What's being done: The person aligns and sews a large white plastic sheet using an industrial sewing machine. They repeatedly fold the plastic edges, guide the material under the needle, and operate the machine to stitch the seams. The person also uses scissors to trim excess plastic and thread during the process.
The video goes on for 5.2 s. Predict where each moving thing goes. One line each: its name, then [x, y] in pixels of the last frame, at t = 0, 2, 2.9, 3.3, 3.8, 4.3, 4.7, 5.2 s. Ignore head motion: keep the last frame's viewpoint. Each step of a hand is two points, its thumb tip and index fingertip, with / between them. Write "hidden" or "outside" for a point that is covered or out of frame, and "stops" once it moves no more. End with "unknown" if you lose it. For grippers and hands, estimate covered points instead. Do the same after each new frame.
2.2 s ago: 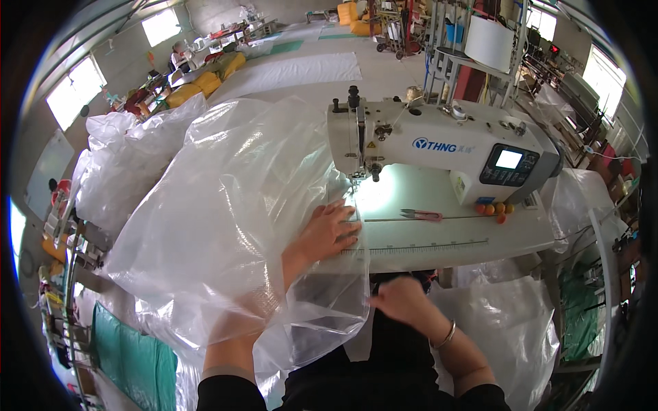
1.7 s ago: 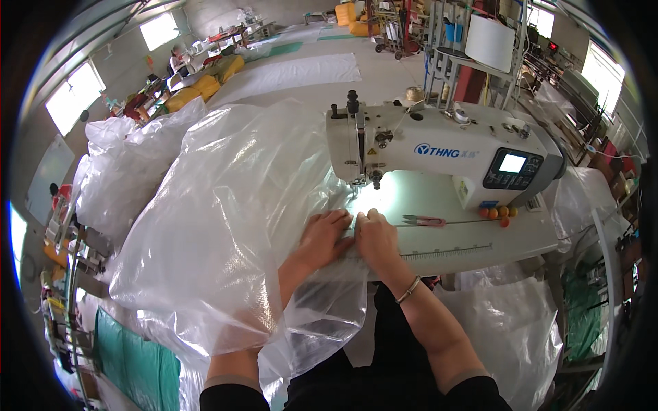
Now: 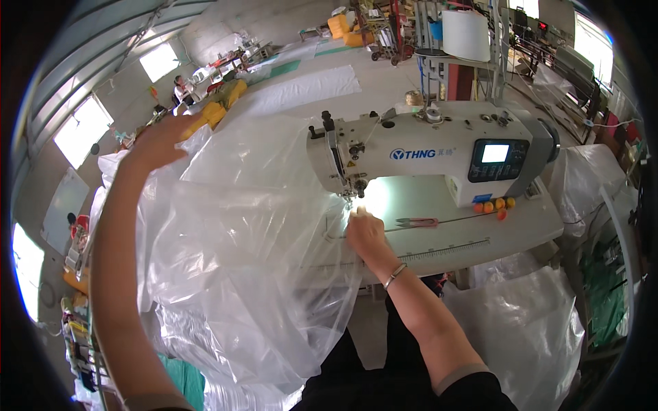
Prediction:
large translucent white plastic sheet: [252, 247] [258, 302] [246, 289] [219, 266] [234, 269] [231, 265] [227, 264] [234, 260]
left hand: [183, 151]/[197, 116] [348, 388]/[368, 362] [262, 330]/[256, 320] [173, 309]/[170, 304] [257, 289]/[259, 263] [228, 296]/[227, 261] [183, 261]/[189, 246] [325, 384]/[331, 377]
right hand: [354, 224]/[354, 222] [351, 305]/[364, 308] [323, 341]/[326, 336] [336, 367]/[333, 368] [328, 299]/[325, 290] [312, 277]/[305, 258] [302, 281]/[289, 258] [305, 242]/[304, 221]

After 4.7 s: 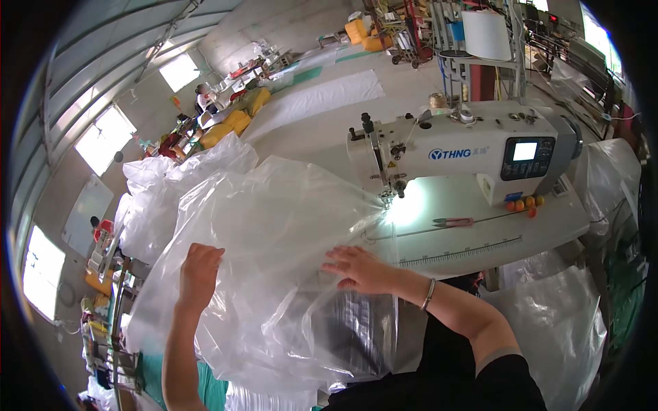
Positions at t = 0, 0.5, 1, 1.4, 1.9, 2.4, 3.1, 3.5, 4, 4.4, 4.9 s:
large translucent white plastic sheet: [262, 267] [269, 264] [276, 274] [277, 278] [273, 273] [266, 262] [264, 253] stops
left hand: [216, 264]/[223, 249] [359, 387]/[366, 380] [341, 384]/[356, 372] [356, 376]/[365, 352] [385, 383]/[389, 375] [385, 232]/[393, 220] [389, 225]/[387, 219] [389, 228]/[392, 214] [387, 231]/[391, 220] [383, 231]/[390, 216] [381, 235]/[390, 222]
right hand: [338, 284]/[325, 262] [338, 245]/[338, 224] [388, 308]/[400, 292] [392, 320]/[380, 324] [391, 322]/[386, 330] [404, 337]/[411, 336] [398, 214]/[396, 211] [400, 215]/[404, 216] [395, 223]/[399, 220] [395, 228]/[396, 226] [403, 220]/[397, 215]

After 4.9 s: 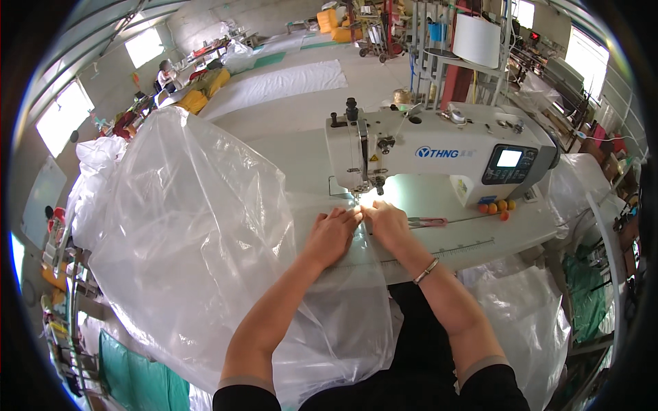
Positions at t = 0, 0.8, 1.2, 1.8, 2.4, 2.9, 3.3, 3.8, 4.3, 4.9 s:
large translucent white plastic sheet: [216, 252] [218, 257] [215, 252] [227, 259] [238, 282] [242, 306] [243, 313] [243, 306] [237, 292] [235, 281]
left hand: [349, 231]/[359, 217] [357, 225]/[357, 216] [351, 216]/[345, 208] [293, 384]/[294, 364] [320, 366]/[316, 349] [339, 371]/[333, 358] [338, 381]/[340, 366] [355, 378]/[350, 377] [370, 386]/[369, 382] [366, 376]/[366, 371]
right hand: [372, 215]/[365, 209] [363, 247]/[363, 238] [357, 235]/[358, 227] [381, 300]/[388, 286] [330, 336]/[329, 339] [349, 389]/[348, 387] [352, 394]/[355, 391] [358, 378]/[357, 375] [354, 315]/[354, 312] [362, 240]/[362, 236]

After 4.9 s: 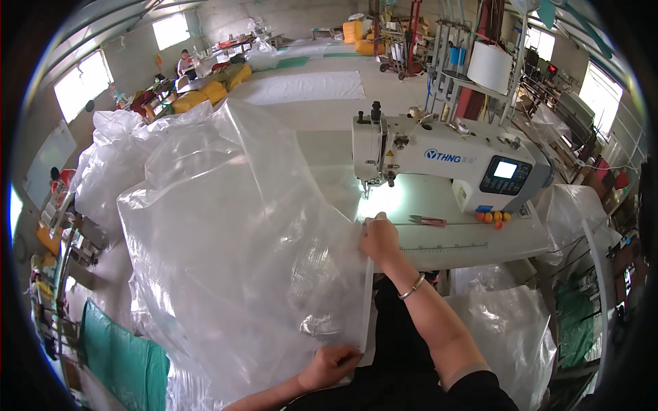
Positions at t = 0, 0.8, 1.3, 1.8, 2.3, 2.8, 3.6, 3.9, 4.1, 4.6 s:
large translucent white plastic sheet: [247, 252] [252, 250] [252, 246] [252, 236] [256, 235] [250, 245] [260, 253] [260, 249] [260, 248] [255, 242]
left hand: [359, 358]/[359, 354] [371, 299]/[373, 298] [365, 274]/[375, 261] [361, 236]/[365, 232] [362, 221]/[365, 211] [316, 325]/[323, 302] [360, 306]/[360, 303] [357, 311]/[359, 311] [356, 306]/[354, 305] [370, 316]/[370, 313]
right hand: [369, 232]/[369, 229] [373, 227]/[372, 225] [369, 284]/[369, 271] [364, 258]/[363, 253] [369, 267]/[374, 258] [328, 323]/[327, 326] [357, 347]/[363, 349] [359, 338]/[361, 338] [381, 272]/[369, 273] [372, 255]/[376, 252]

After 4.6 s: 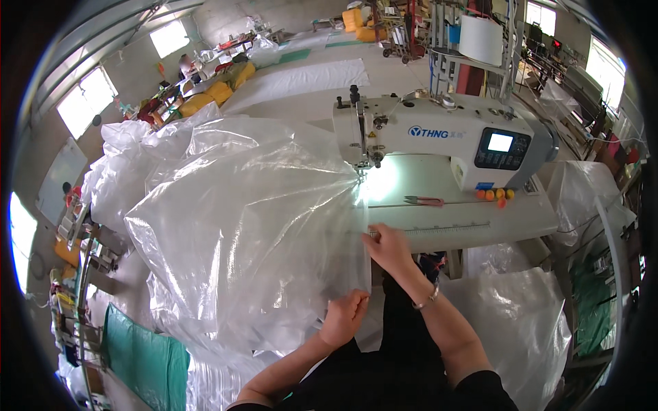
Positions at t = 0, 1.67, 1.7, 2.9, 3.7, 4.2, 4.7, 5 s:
large translucent white plastic sheet: [252, 231] [250, 222] [251, 221] [247, 220] [245, 214] [246, 215] [240, 221] [238, 226]
pink-handled thread snips: [425, 200] [425, 200] [425, 200] [425, 200] [425, 200] [425, 200] [425, 205] [392, 200]
left hand: [365, 300]/[365, 297] [360, 236]/[366, 227] [359, 233]/[366, 224] [357, 192]/[357, 187] [364, 213]/[362, 196] [365, 221]/[363, 204] [348, 194]/[349, 184] [341, 187]/[341, 178]
right hand: [367, 239]/[372, 235] [362, 247]/[364, 242] [362, 246]/[364, 240] [357, 210]/[359, 210] [379, 163]/[378, 172] [382, 166]/[384, 174] [424, 210]/[428, 207] [394, 206]/[394, 202]

